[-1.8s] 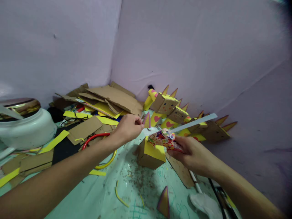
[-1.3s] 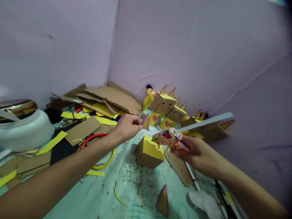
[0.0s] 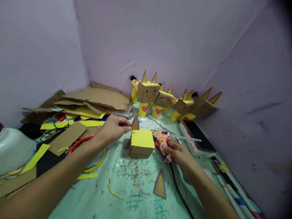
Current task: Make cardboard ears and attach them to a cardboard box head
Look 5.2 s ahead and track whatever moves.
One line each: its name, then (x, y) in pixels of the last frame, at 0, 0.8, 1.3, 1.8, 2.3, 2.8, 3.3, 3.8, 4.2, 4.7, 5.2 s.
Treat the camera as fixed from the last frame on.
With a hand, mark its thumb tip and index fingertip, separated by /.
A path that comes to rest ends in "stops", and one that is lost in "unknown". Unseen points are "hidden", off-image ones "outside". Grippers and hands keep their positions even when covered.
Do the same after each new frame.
triangular cardboard ear: (136, 124) (147, 126) (139, 126) (136, 128) (136, 129) (138, 129) (138, 129) (139, 128) (137, 129) stops
floral-patterned hot glue gun: (162, 139) (154, 152) stops
left hand: (132, 129)/(131, 130) (132, 149)/(129, 124) (140, 154)/(137, 131) stops
right hand: (160, 145)/(163, 151) (149, 126)/(146, 126) (140, 127)/(139, 130) (138, 128)/(134, 131) (138, 130)/(135, 132) (140, 129)/(138, 131) (140, 130)/(137, 132) (141, 128)/(138, 130) (139, 131)/(135, 133) (139, 131)/(136, 133) (139, 131)/(135, 130)

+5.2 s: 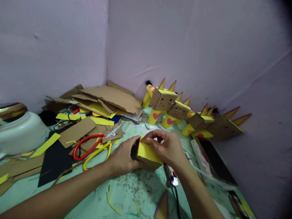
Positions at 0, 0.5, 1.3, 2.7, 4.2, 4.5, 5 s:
left hand: (146, 165)/(146, 141) (140, 149)/(138, 127) (148, 135)/(147, 138) (145, 135)/(145, 138) (147, 136)/(146, 140) (147, 136)/(147, 139) (138, 132)/(135, 121)
right hand: (148, 139)/(145, 138) (159, 163)/(165, 135) (148, 165)/(158, 135) (147, 165)/(157, 134) (147, 164)/(158, 134) (147, 164)/(157, 134) (155, 159)/(163, 132)

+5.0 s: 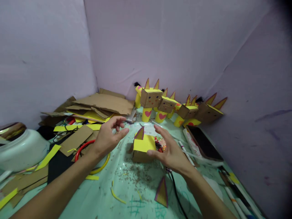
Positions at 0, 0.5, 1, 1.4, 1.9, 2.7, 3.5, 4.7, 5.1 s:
cardboard box head with yellow top: (144, 148) (141, 150) (142, 150) (142, 150) (142, 148) (141, 149) (141, 149) (142, 148) (138, 145)
left hand: (129, 130)/(127, 121) (141, 161)/(136, 135) (141, 161)/(139, 138) (139, 160)/(139, 137) (140, 155)/(139, 136) (138, 154)/(136, 136) (139, 153)/(139, 135) (142, 155)/(140, 138) (140, 159)/(132, 139)
right hand: (148, 151)/(152, 126) (138, 134)/(138, 130) (139, 135)/(136, 138) (139, 135)/(136, 137) (139, 134)/(135, 136) (138, 134)/(134, 135) (138, 134)/(134, 135) (140, 134)/(136, 136) (143, 133)/(142, 134)

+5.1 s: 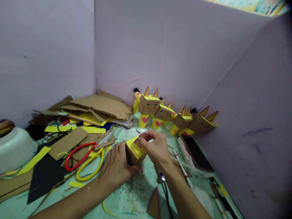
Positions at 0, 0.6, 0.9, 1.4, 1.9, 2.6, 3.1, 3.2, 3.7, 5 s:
cardboard box head with yellow top: (134, 151) (139, 155) (138, 154) (136, 147) (137, 151) stops
triangular cardboard ear: (139, 141) (157, 143) (156, 149) (159, 149) (159, 137) (145, 139) stops
left hand: (134, 166)/(128, 145) (132, 170)/(129, 139) (137, 168)/(135, 136) (139, 158)/(131, 134) (138, 164)/(134, 138) (138, 166)/(134, 139) (138, 165)/(135, 140) stops
right hand: (140, 139)/(139, 141) (161, 140)/(161, 140) (160, 146)/(161, 146) (163, 145)/(164, 146) (163, 135)/(160, 135) (147, 138)/(144, 141) stops

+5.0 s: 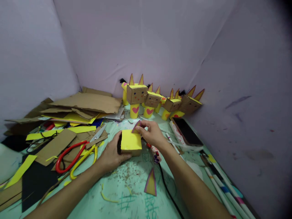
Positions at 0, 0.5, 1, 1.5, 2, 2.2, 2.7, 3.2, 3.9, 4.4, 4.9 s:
triangular cardboard ear: (136, 128) (136, 128) (136, 128) (136, 129) (138, 128) (138, 127) (138, 128) (137, 131) (138, 130) (143, 125) (145, 130)
left hand: (132, 153)/(128, 132) (133, 153)/(128, 132) (133, 153)/(129, 132) (132, 153)/(129, 132) (132, 152)/(129, 132) (132, 153)/(129, 132) (132, 153)/(130, 133) (132, 154)/(129, 133) (132, 153)/(130, 132) (125, 144)/(128, 133) (129, 153)/(122, 129)
right hand: (137, 128)/(133, 131) (136, 128)/(135, 132) (136, 129)/(134, 133) (136, 129)/(134, 133) (139, 126)/(137, 129) (140, 125)/(139, 128) (140, 128)/(136, 130) (138, 131)/(134, 134) (141, 131)/(136, 133) (145, 124)/(145, 126) (145, 130)/(146, 131)

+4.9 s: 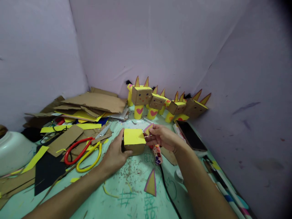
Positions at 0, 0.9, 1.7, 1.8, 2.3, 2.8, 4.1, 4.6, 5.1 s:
triangular cardboard ear: (148, 130) (128, 131) stops
triangular cardboard ear: (151, 184) (151, 184) (151, 184) (151, 184) (151, 184) (151, 184) (138, 164) (150, 187) hidden
floral-patterned hot glue gun: (156, 150) (156, 150) (156, 150) (156, 150) (156, 150) (156, 150) (162, 135) (177, 130) (161, 127)
left hand: (131, 151)/(125, 128) (129, 151)/(128, 131) (122, 145)/(119, 125) (116, 134)/(115, 121) (128, 131)/(130, 130) (127, 131)/(129, 132) (143, 165)/(140, 170) (149, 187)/(148, 190) (152, 192)/(150, 196)
right hand: (148, 130)/(148, 131) (132, 130)/(127, 133) (131, 131)/(128, 130) (132, 132)/(132, 123) (131, 151)/(134, 121) (131, 151)/(135, 120) (160, 149)/(163, 146) (171, 142)/(167, 141) (160, 138)/(157, 132)

